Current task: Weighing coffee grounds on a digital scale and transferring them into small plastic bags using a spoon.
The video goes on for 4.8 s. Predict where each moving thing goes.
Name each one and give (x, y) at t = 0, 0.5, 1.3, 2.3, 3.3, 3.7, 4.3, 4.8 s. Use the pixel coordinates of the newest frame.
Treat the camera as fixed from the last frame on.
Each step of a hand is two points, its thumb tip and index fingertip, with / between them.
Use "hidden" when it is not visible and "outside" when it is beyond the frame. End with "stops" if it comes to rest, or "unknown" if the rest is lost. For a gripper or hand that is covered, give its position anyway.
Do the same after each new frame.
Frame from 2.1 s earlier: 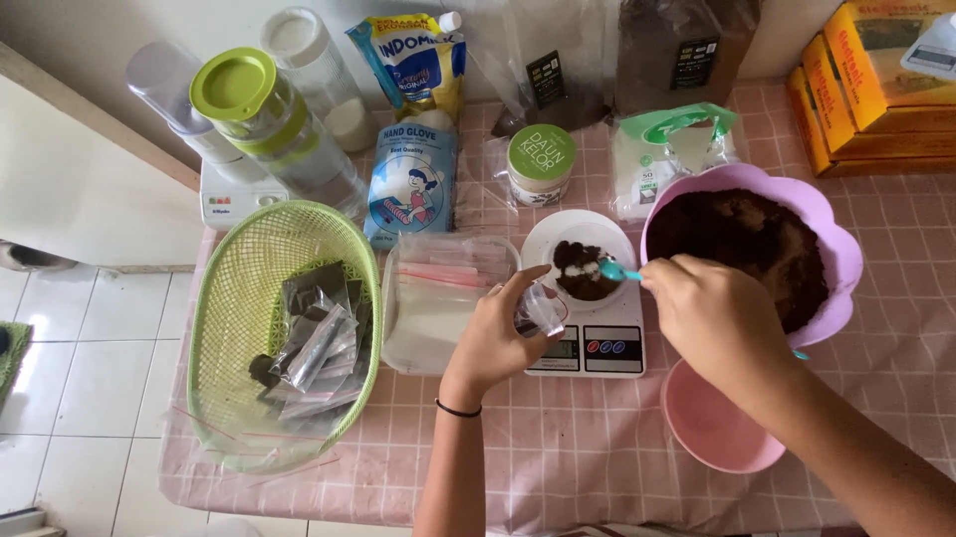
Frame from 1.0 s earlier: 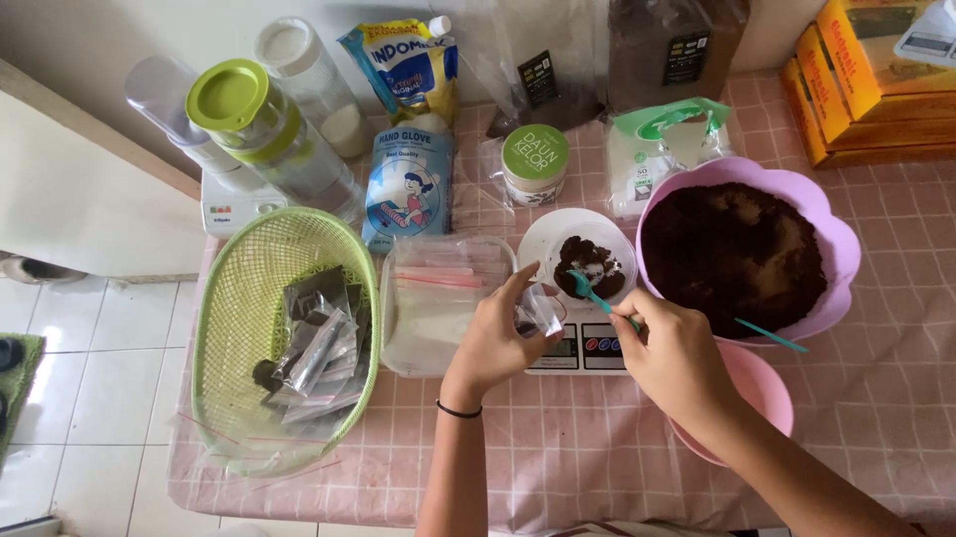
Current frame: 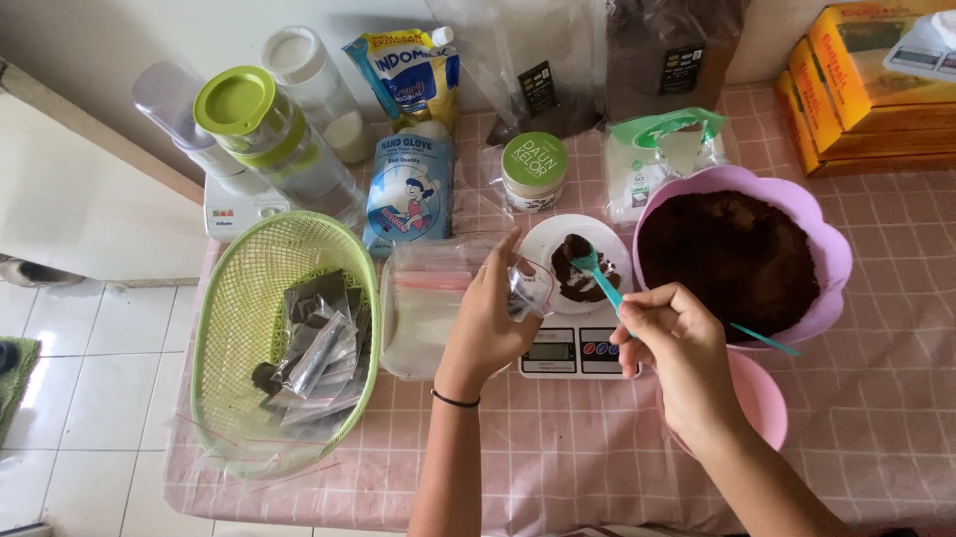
teal plastic spoon: (606, 286) (565, 301) (602, 279) (589, 308) (577, 319) (694, 272) (715, 273) (733, 274)
small clear zip bag: (527, 291) (530, 293) (527, 293) (535, 299) (537, 302) (543, 302) (558, 300) (557, 298)
left hand: (532, 311)/(519, 231) (545, 308)/(524, 232) (537, 316)/(528, 272) (544, 323)/(538, 276) (549, 335)/(538, 278) (571, 320)/(546, 276) (581, 322)/(562, 280) (582, 319)/(562, 277)
right hand: (623, 307)/(625, 302) (613, 331)/(595, 322) (624, 304)/(619, 299) (608, 328)/(606, 326) (623, 349)/(603, 333) (754, 290)/(730, 283) (727, 283)/(712, 282) (579, 321)/(620, 221)

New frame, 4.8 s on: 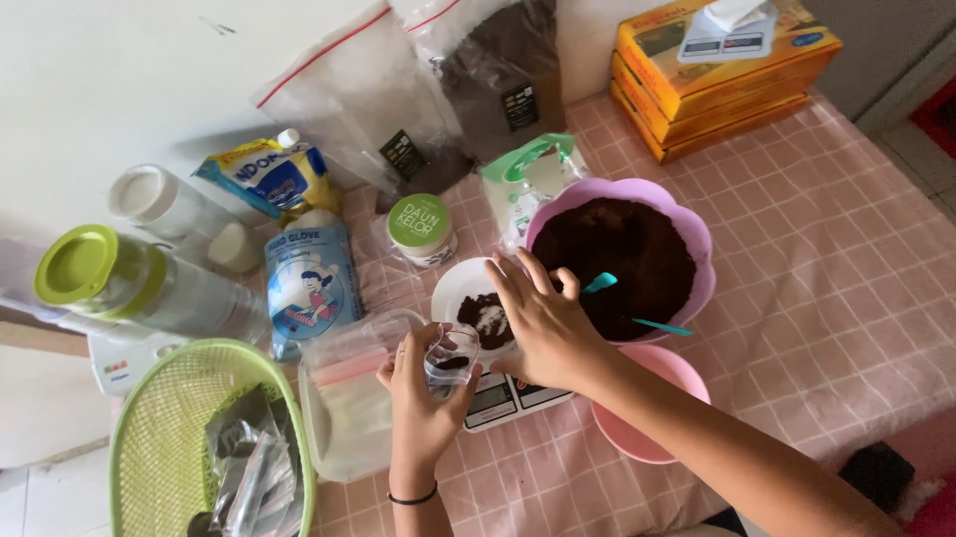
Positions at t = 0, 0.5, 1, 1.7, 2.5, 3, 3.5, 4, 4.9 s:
small clear zip bag: (451, 357) (404, 371) (410, 369) (435, 358) (467, 288) (469, 306) stops
small clear plastic cup: (485, 315) (477, 308) (497, 295) (480, 304) (517, 237) (520, 257) (519, 248) (512, 254) (504, 255)
left hand: (479, 369)/(450, 333) (437, 374)/(413, 346) (444, 376)/(410, 343) (474, 363)/(432, 332) (498, 296)/(462, 250) (505, 316)/(465, 261) (507, 322)/(463, 260) stops
right hand: (488, 366)/(489, 264) (477, 361)/(471, 257) (495, 357)/(494, 245) (492, 374)/(433, 250) (508, 314)/(470, 176) (516, 332)/(477, 201) (514, 326)/(465, 197) (511, 325)/(454, 224) (498, 318)/(443, 226)

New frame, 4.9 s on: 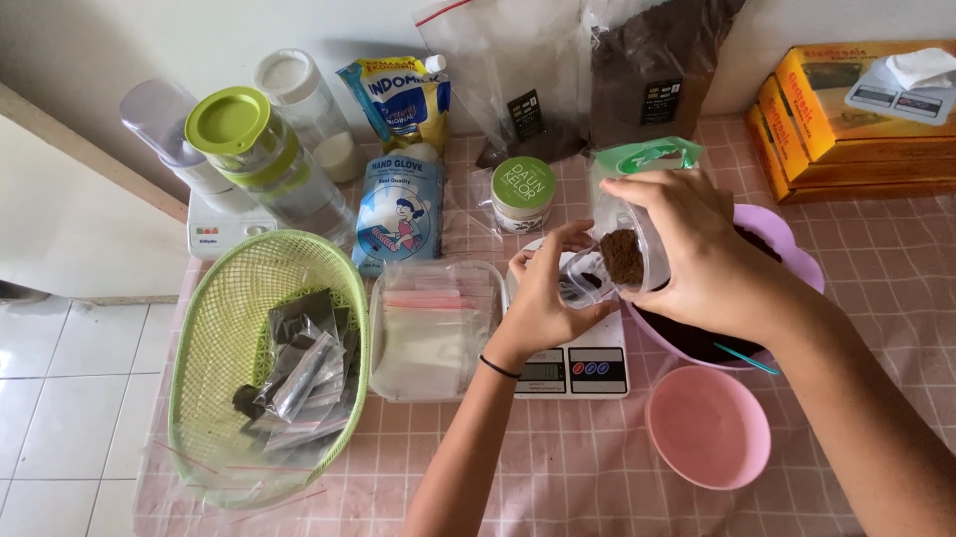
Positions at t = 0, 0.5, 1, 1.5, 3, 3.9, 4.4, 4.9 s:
small clear plastic cup: (630, 239) (625, 241) (624, 242) (616, 254) (609, 238) (717, 219) (743, 230) (752, 232)
left hand: (618, 307)/(592, 226) (618, 306)/(591, 227) (617, 306)/(590, 227) (615, 303)/(586, 226) (603, 292)/(560, 215) (608, 272)/(559, 209) (595, 302)/(565, 233) (619, 318)/(571, 227)
right hand: (619, 295)/(610, 188) (622, 299)/(603, 193) (625, 289)/(597, 195) (630, 292)/(580, 209) (604, 290)/(609, 163) (659, 264)/(753, 158) (689, 273)/(783, 178) (694, 272)/(788, 180)

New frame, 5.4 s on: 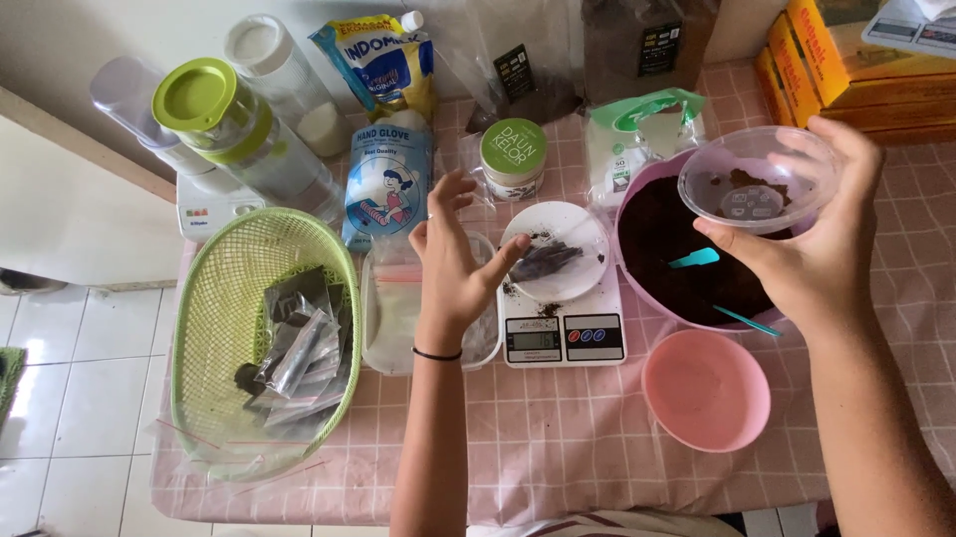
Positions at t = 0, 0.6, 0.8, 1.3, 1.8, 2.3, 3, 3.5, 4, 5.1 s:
teal plastic spoon: (680, 263) (680, 263) (680, 263) (680, 263) (680, 263) (680, 263) (680, 263) (680, 263) (680, 263) (770, 219)
small clear zip bag: (541, 261) (565, 251) (553, 231) (445, 207) (443, 234) (509, 244) (612, 251) (622, 252) (554, 241) (571, 239)
small clear plastic cup: (757, 180) (686, 209) (672, 213) (574, 241) (554, 250) (570, 235) stops
left hand: (525, 241)/(462, 176) (597, 275)/(576, 198) (578, 239)/(547, 192) (476, 211)/(428, 167) (475, 239)/(414, 186) (553, 251)/(487, 172) (640, 265)/(623, 260) (665, 335)/(612, 164) (585, 236)/(561, 199) (600, 252)/(573, 217)
right hand: (700, 227)/(814, 127) (644, 257)/(716, 205) (635, 263)/(699, 264) (547, 288)/(595, 268) (551, 300)/(581, 262) (523, 334)/(537, 229) (575, 293)/(596, 269) (570, 307)/(577, 258) (619, 324)/(648, 240) (827, 208)/(810, 205)

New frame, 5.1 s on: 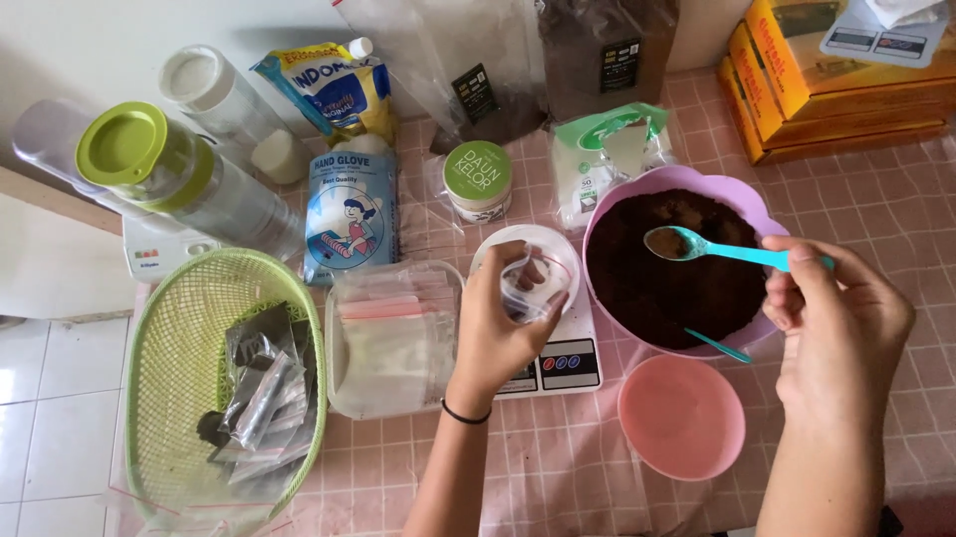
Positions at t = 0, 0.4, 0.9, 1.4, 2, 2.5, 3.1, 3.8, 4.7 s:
teal plastic spoon: (735, 254) (622, 275) (604, 282) (607, 282) (712, 262) (666, 281) stops
small clear zip bag: (532, 286) (547, 292) (539, 298) (537, 300) (461, 324) (466, 329) (566, 271) (579, 288) (564, 348)
left hand: (564, 295)/(534, 259) (588, 300)/(552, 257) (580, 307)/(546, 263) (580, 310)/(543, 263) (437, 322)/(453, 260) (424, 324)/(460, 252) (582, 325)/(556, 283) (518, 310)/(537, 326) (559, 322)/(555, 319)
right hand: (790, 244)/(774, 239) (668, 269)/(652, 260) (659, 281)/(639, 274) (664, 284)/(645, 274) (752, 253)/(735, 248) (659, 283)/(692, 223) (582, 306)/(589, 302) (591, 289)/(599, 274) (567, 311)/(570, 305)

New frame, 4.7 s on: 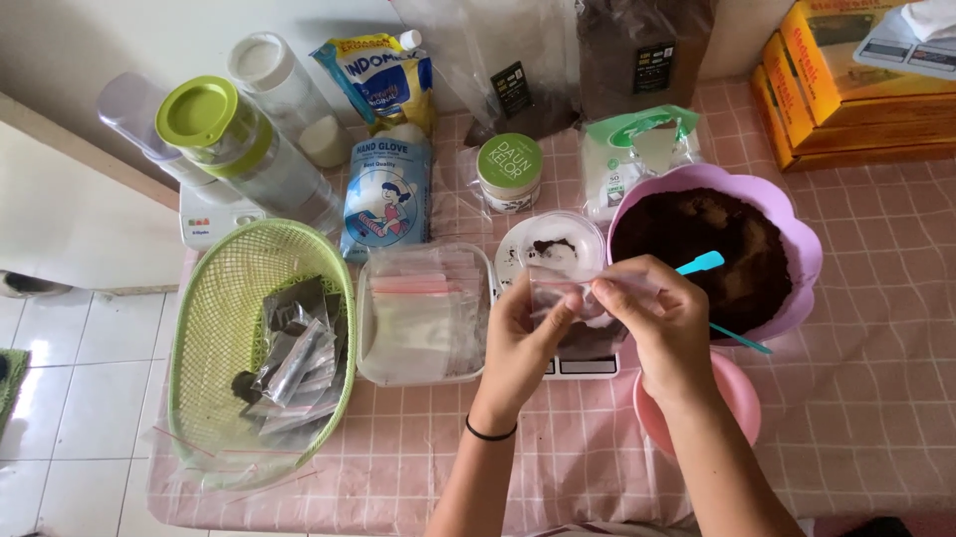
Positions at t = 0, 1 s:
small clear zip bag: (586, 316) (564, 331)
left hand: (582, 290)/(578, 290) (550, 302)/(560, 308)
right hand: (590, 282)/(593, 277) (596, 293)/(585, 303)

